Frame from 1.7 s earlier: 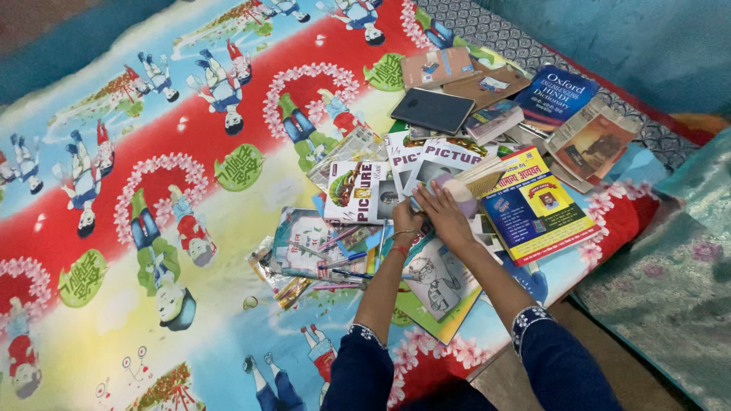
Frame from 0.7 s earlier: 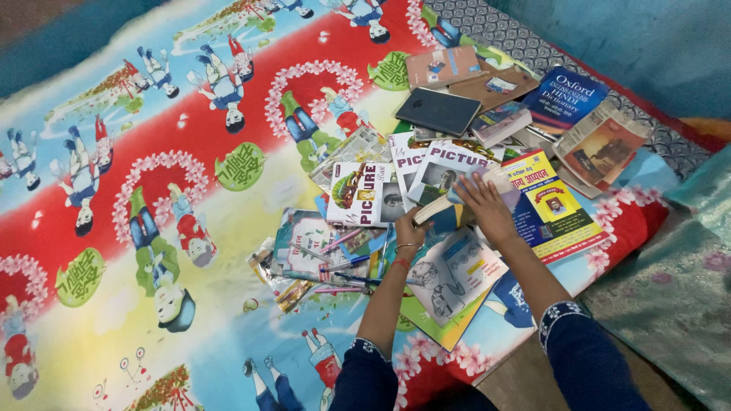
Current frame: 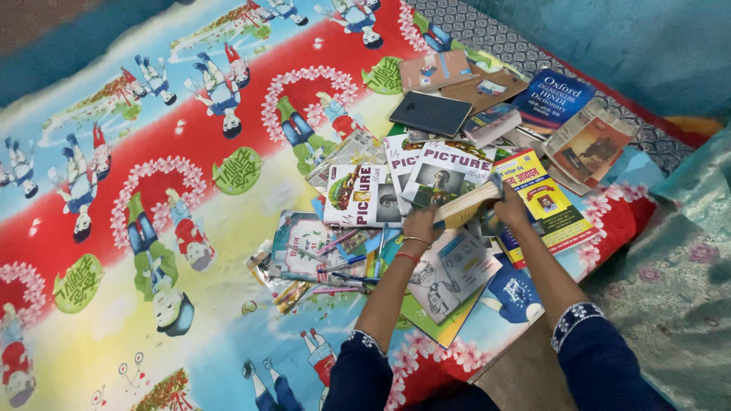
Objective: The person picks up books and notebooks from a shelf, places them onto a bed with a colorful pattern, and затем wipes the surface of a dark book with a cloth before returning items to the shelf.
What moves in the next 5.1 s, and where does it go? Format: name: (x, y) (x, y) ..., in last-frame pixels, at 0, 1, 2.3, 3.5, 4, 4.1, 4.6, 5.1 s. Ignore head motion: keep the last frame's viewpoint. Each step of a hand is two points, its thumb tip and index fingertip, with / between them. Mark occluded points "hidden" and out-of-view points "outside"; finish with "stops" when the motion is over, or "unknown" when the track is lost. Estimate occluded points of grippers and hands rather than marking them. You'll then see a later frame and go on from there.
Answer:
yellow and blue English Grammar book: (467, 204) (456, 188) (460, 190) (460, 178) (457, 185) (458, 184) (468, 178) (467, 169)
small blue patterned cloth: (499, 196) (467, 170) (464, 175) (487, 167) (466, 173) (471, 171) (505, 151) (507, 206)
left hand: (442, 229)/(437, 208) (452, 187)/(447, 177) (443, 189)/(441, 183) (454, 184)/(450, 167) (446, 192)/(439, 177) (445, 189)/(441, 170) (459, 193)/(452, 172) (465, 181)/(449, 167)
right hand: (498, 201)/(497, 176) (466, 196)/(446, 165) (464, 205)/(443, 169) (479, 196)/(468, 156) (469, 197)/(449, 168) (471, 193)/(452, 165) (507, 171)/(495, 144) (464, 222)/(491, 177)

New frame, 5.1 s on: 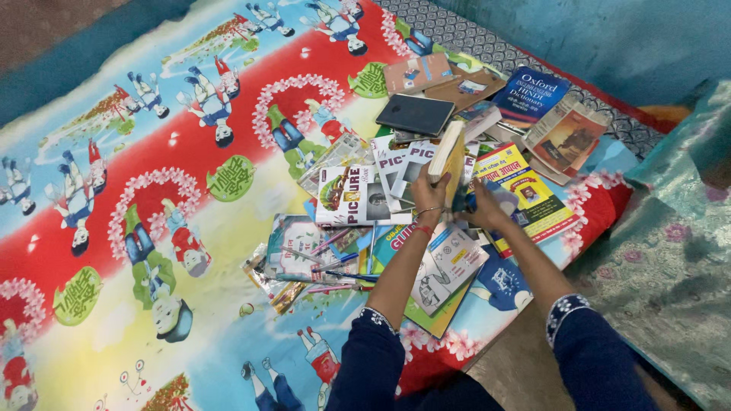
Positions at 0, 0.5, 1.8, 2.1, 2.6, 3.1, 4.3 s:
yellow and blue English Grammar book: (451, 163) (457, 175) (609, 173) (677, 183) outside outside outside
left hand: (450, 175)/(435, 162) (446, 149)/(439, 146) (576, 179)/(559, 175) (638, 185)/(622, 178) outside outside outside
right hand: (452, 216)/(476, 171) (468, 202)/(479, 180) (629, 202)/(638, 188) (699, 216)/(704, 204) outside outside outside

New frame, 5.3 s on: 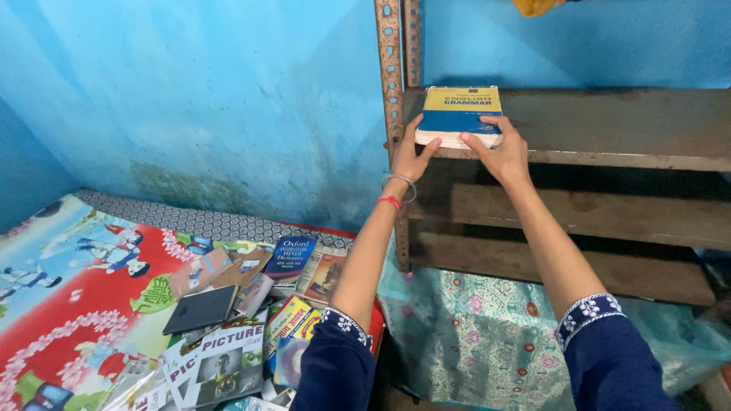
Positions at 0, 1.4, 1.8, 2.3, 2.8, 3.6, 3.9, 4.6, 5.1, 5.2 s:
yellow and blue English Grammar book: (460, 113) (460, 98) (461, 98) (459, 103) hidden hidden hidden hidden hidden hidden
small blue patterned cloth: (291, 361) (291, 361) (291, 361) (291, 361) (291, 361) (291, 361) (291, 361) (288, 360) (298, 348) (301, 327)
left hand: (440, 140)/(420, 114) (438, 127)/(417, 113) (439, 127)/(420, 114) (428, 172)/(410, 142) (313, 226)/(303, 204) (209, 278)/(200, 265) (214, 288)/(210, 283) (257, 371)/(246, 356) (271, 389)/(270, 372) (274, 383)/(271, 375)
right hand: (463, 137)/(484, 120) (478, 123)/(504, 100) (479, 123)/(506, 100) (480, 144)/(517, 110) (372, 223)/(380, 193) (249, 289)/(252, 257) (260, 296)/(262, 268) (288, 401)/(276, 370) (312, 361)/(299, 348) (315, 340)/(305, 320)

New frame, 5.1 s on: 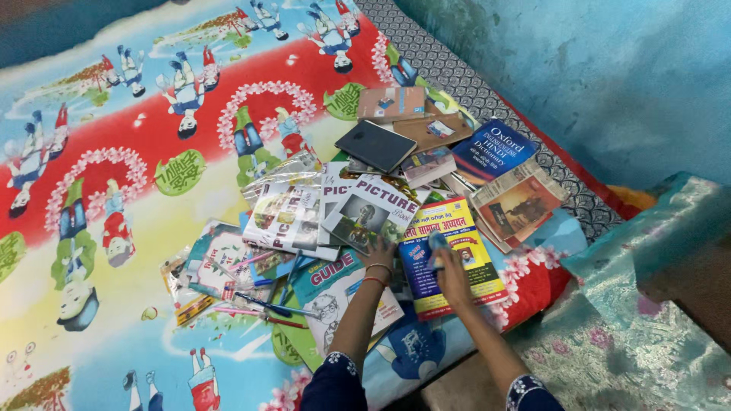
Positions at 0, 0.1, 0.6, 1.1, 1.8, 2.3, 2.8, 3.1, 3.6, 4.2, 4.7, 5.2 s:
small blue patterned cloth: (437, 250) (456, 237) (505, 209) (465, 196) (395, 200) (393, 198) (397, 198) (395, 197) (401, 215) (452, 192) (356, 229) (353, 230)
dark navy hardcover diary: (376, 145) (376, 145) (376, 145) (376, 145) (376, 145) (374, 142) (374, 138) (370, 135) (373, 180) (374, 209) (373, 205) (365, 219)
left hand: (389, 255)/(395, 239) (394, 251)/(395, 241) (387, 270)/(393, 241) (384, 265)/(391, 242) (386, 176)/(371, 169) (388, 154)/(385, 169) (394, 149)/(397, 155) (386, 147)/(386, 154) (369, 205)/(363, 189) (362, 236)/(355, 214) (360, 229)/(351, 213) (350, 239)/(339, 226)
right hand: (441, 270)/(438, 250) (460, 258)/(464, 233) (485, 235)/(502, 208) (469, 215)/(474, 193) (397, 227)/(393, 199) (398, 227)/(396, 198) (399, 223)/(396, 195) (399, 225)/(396, 196) (408, 225)/(408, 203) (453, 205)/(458, 192) (352, 239)/(362, 224) (358, 236)/(351, 217)

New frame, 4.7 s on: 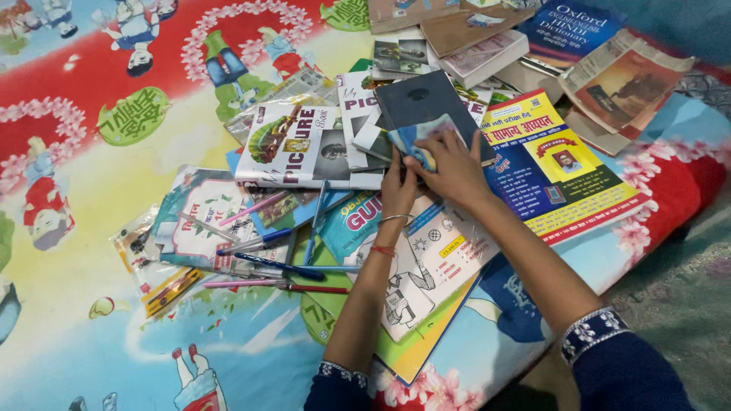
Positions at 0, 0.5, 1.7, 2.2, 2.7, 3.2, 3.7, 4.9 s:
small blue patterned cloth: (423, 139) (416, 142) (425, 121) (424, 96) (420, 142) (418, 130) (412, 95) (465, 99)
dark navy hardcover diary: (432, 120) (434, 123) (448, 123) (445, 123) (449, 125) stops
left hand: (412, 162)/(395, 142) (407, 164)/(390, 147) (430, 170)/(406, 136) (441, 178)/(406, 135) (435, 180)/(393, 133) (437, 180)/(390, 131) (436, 177)/(404, 134) (434, 174)/(405, 135)
right hand: (410, 165)/(421, 145) (416, 165)/(406, 132) (418, 131)/(418, 109) (420, 105)/(419, 86) (416, 161)/(406, 136) (419, 146)/(407, 125) (413, 105)/(406, 88) (467, 111)/(470, 91)

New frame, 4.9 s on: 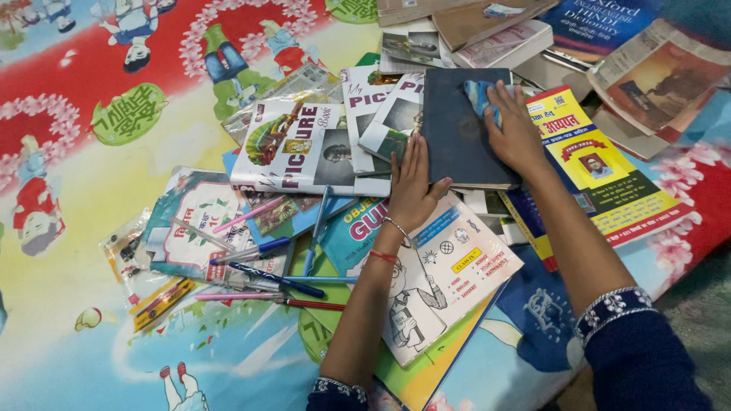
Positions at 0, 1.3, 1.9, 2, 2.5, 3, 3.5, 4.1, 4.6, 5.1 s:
small blue patterned cloth: (484, 98) (445, 113) (438, 78) (437, 78) (444, 95) (442, 137) (442, 136) (437, 91) (495, 103) (471, 154)
dark navy hardcover diary: (471, 127) (467, 123) (464, 123) (463, 123) (467, 125) (469, 121) (463, 112) (460, 112) (464, 115) (492, 125)
left hand: (450, 180)/(418, 137) (450, 180)/(412, 134) (449, 176)/(408, 132) (449, 175)/(407, 131) (452, 175)/(408, 132) (450, 178)/(404, 135) (447, 171)/(411, 135) (440, 167)/(429, 136) (445, 164)/(414, 133) (435, 155)/(423, 116)
right hand: (487, 111)/(490, 89) (441, 131)/(433, 105) (439, 86)/(434, 68) (438, 86)/(432, 68) (437, 113)/(430, 91) (438, 162)/(426, 135) (441, 157)/(427, 132) (433, 103)/(427, 83) (492, 116)/(509, 91) (460, 187)/(481, 139)

